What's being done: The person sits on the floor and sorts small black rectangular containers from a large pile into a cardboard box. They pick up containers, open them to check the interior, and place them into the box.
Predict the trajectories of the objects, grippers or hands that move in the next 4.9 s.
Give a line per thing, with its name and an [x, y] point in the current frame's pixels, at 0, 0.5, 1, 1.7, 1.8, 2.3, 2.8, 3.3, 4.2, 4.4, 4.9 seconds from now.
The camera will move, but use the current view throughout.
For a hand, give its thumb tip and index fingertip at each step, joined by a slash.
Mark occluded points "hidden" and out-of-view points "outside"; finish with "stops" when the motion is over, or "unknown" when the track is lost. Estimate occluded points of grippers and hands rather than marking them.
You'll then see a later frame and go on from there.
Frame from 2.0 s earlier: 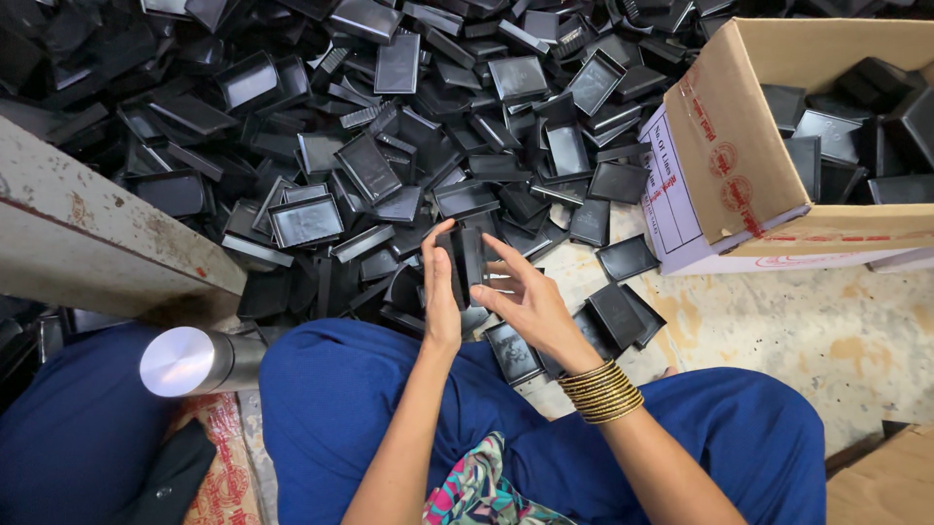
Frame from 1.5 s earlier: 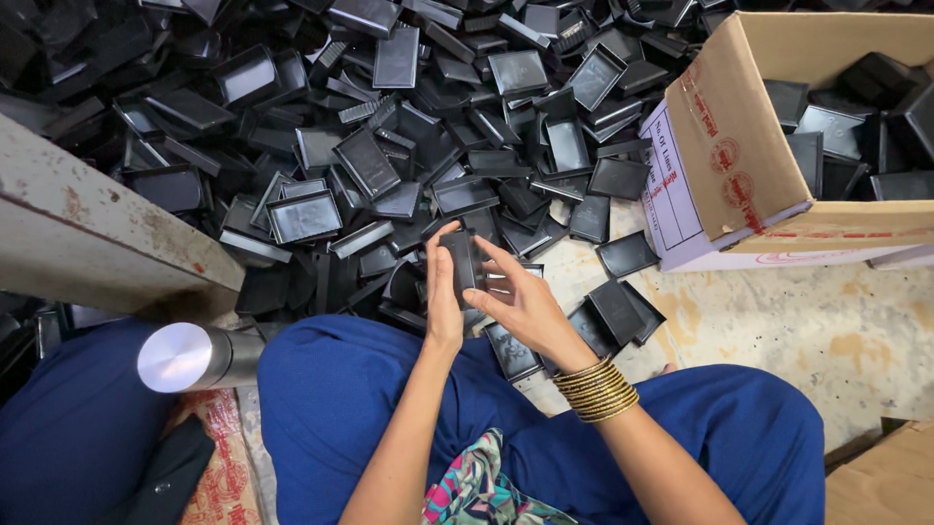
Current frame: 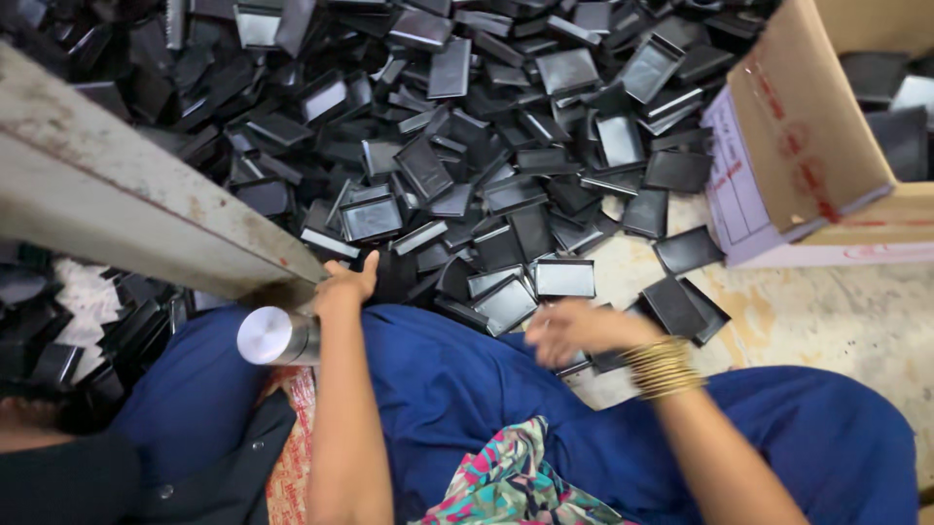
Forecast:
black plastic container half: hidden hidden hidden hidden hidden hidden [440, 210] [398, 250] [523, 276] [512, 270] [519, 269]
black plastic container half: hidden hidden hidden hidden hidden hidden hidden hidden [544, 236] [566, 226] [539, 254]
left hand: [377, 249]/[321, 259] [442, 147]/[468, 140] [406, 276]/[350, 277] [463, 193]/[445, 174] [422, 242]/[379, 235] [468, 238]/[447, 215] [471, 260]/[461, 219] [414, 262]/[407, 243] [509, 261]/[512, 230] [494, 254]/[505, 229] [498, 245]/[511, 218]
right hand: [530, 339]/[527, 344] [520, 271]/[543, 219] [598, 384]/[617, 368] [633, 258]/[644, 226] [665, 289]/[691, 255] [638, 296]/[678, 252] [554, 301]/[566, 277] [544, 277]/[549, 270] [565, 262]/[573, 236] [591, 247]/[600, 224] [535, 289]/[554, 237]

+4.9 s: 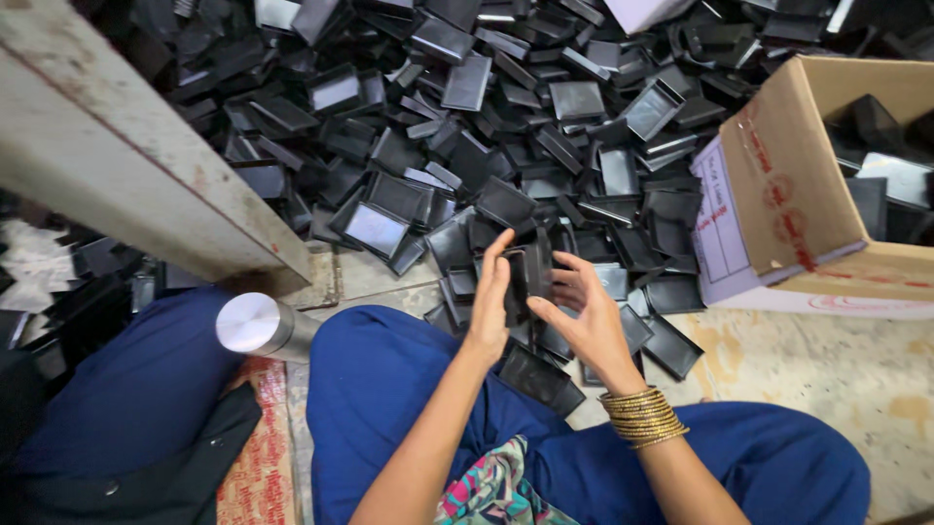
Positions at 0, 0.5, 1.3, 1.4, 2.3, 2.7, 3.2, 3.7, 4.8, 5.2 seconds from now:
black plastic container half: [515, 284] [519, 291] [575, 259] [782, 193] hidden hidden hidden hidden hidden hidden
black plastic container half: [539, 271] [523, 291] [575, 259] [782, 193] hidden hidden hidden hidden hidden hidden
black plastic container half: hidden hidden hidden [505, 270] [532, 248] [514, 268] [467, 265] [463, 234] [507, 279] [506, 282]
black plastic container half: hidden hidden hidden hidden [579, 263] [576, 257] [571, 259] [557, 295] [550, 258] [526, 275]
left hand: [498, 258]/[512, 234] [498, 265]/[515, 240] [492, 227]/[507, 240] [465, 199]/[459, 178] [562, 289]/[564, 279] [475, 265]/[490, 255] [451, 261]/[450, 235] [439, 247]/[443, 222] [479, 255]/[503, 233] [487, 258]/[506, 234]
right hand: [532, 305]/[554, 256] [510, 326]/[532, 265] [583, 299]/[593, 269] [776, 230]/[759, 198] [564, 293]/[577, 242] [578, 278]/[584, 243] [588, 269]/[580, 257] [567, 311]/[576, 283] [548, 295]/[552, 266] [531, 309]/[538, 260]

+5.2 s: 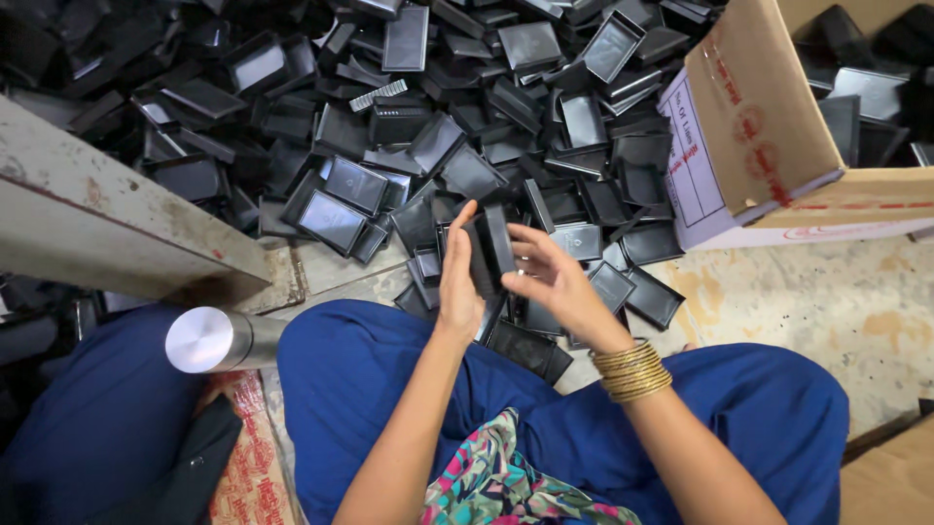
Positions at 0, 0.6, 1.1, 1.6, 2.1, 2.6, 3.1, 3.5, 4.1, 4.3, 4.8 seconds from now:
black plastic container half: [477, 255] [494, 252] [469, 283] hidden hidden hidden hidden hidden hidden hidden hidden
black plastic container half: [498, 245] [494, 252] [468, 283] hidden hidden hidden hidden hidden hidden hidden hidden
black plastic container half: hidden hidden [474, 239] [474, 239] [478, 220] [481, 250] [492, 250] [494, 248] [464, 279] [558, 202] hidden
left hand: [454, 232]/[472, 202] [453, 238]/[467, 205] [410, 233]/[437, 262] [396, 223]/[421, 219] [473, 232]/[467, 222] [467, 227]/[487, 222] [467, 228]/[486, 200] [460, 233]/[475, 200] [404, 224]/[439, 261] [388, 233]/[436, 223] [493, 264]/[490, 245]
right hand: [507, 280]/[508, 227] [493, 283]/[512, 238] [478, 312]/[484, 285] [609, 212]/[611, 187] [533, 246]/[545, 247] [494, 280]/[506, 260] [491, 268]/[521, 207] [494, 276]/[514, 206] [481, 307]/[487, 281] [574, 230]/[584, 198] [539, 224]/[549, 195]

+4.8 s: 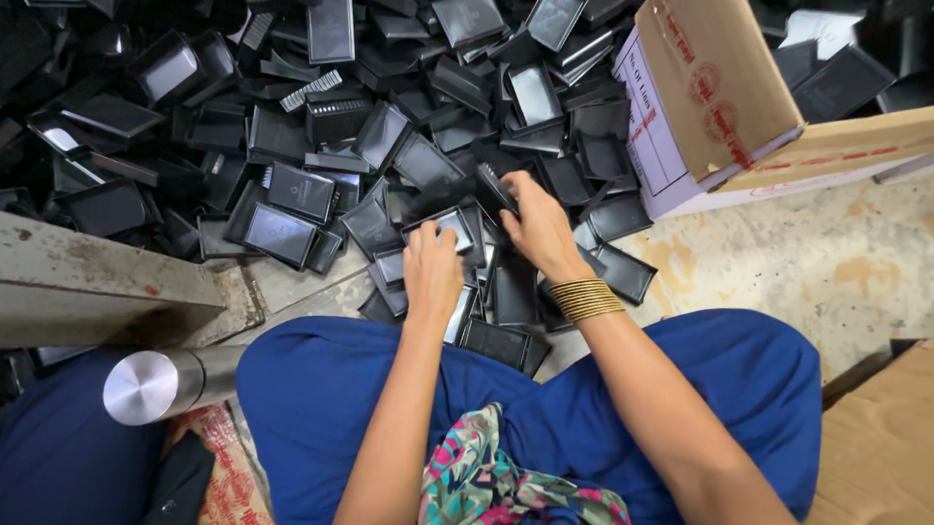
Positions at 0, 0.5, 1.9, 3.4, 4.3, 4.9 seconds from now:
black plastic container half: [442, 233] [396, 231] [440, 266] hidden hidden hidden
black plastic container half: [496, 191] [507, 222] hidden hidden hidden hidden
black plastic container half: hidden hidden hidden [364, 229] [441, 247] [445, 249]
left hand: [459, 255]/[453, 237] [360, 218]/[396, 220] [384, 224]/[408, 235] [325, 214]/[333, 184] [426, 221]/[447, 207] [413, 227]/[439, 203]
right hand: [500, 209]/[507, 177] [516, 223]/[531, 179] [448, 291]/[448, 251] [478, 255]/[462, 239] [454, 266]/[473, 235] [438, 273]/[454, 204]

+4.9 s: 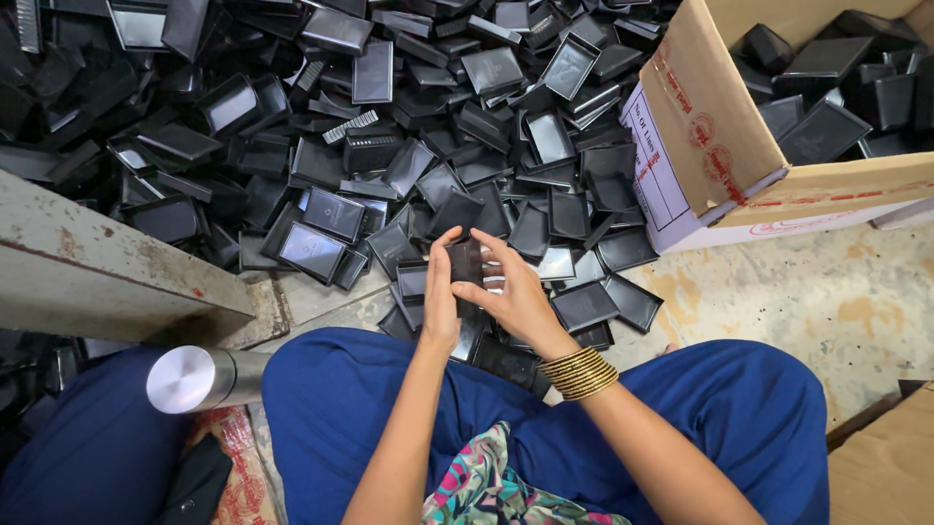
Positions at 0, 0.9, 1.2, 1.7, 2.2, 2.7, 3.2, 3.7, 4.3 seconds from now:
black plastic container half: [463, 271] [449, 271] [454, 273] [458, 271] [428, 298] [804, 81] hidden hidden hidden
black plastic container half: hidden hidden hidden hidden hidden [427, 281] [426, 279] [416, 264] [424, 265]
black plastic container half: hidden hidden hidden hidden [579, 307] [579, 307] [579, 307] [573, 321] [567, 334]
left hand: [435, 250]/[460, 230] [417, 257]/[421, 219] [422, 257]/[429, 220] [404, 256]/[422, 224] [355, 253]/[401, 289] [334, 261]/[372, 239] [459, 318]/[446, 300] [364, 251]/[398, 229] [386, 244]/[413, 216]
right hand: [456, 293]/[474, 231] [457, 293]/[468, 225] [457, 298]/[459, 230] [467, 289]/[473, 231] [446, 324]/[448, 300] [633, 194]/[637, 164] [552, 225]/[553, 220] [529, 230]/[533, 228] [546, 324]/[571, 265]

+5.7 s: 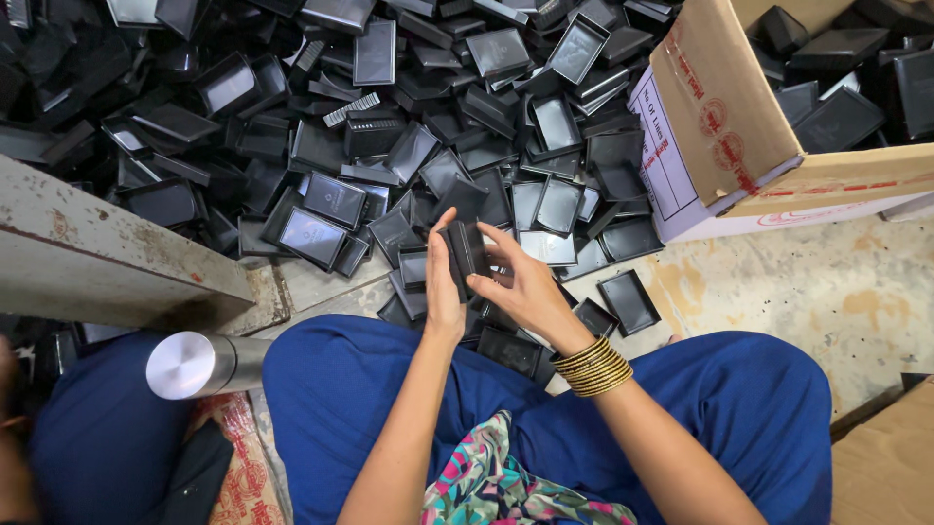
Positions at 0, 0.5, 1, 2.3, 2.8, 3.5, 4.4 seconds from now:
black plastic container half: hidden hidden hidden hidden [503, 314] [410, 250] [455, 262]
black plastic container half: hidden hidden hidden hidden [512, 265] [506, 223] [463, 262]
left hand: [428, 233]/[452, 208] [427, 234]/[451, 211] [410, 236]/[420, 206] [451, 254]/[451, 257] [505, 346]/[507, 325] [419, 253]/[403, 228] [421, 240]/[441, 209]
right hand: [472, 283]/[482, 224] [467, 288]/[474, 226] [466, 284]/[477, 230] [486, 315]/[480, 259] [533, 249]/[532, 226] [505, 251]/[530, 236] [453, 297]/[463, 226]

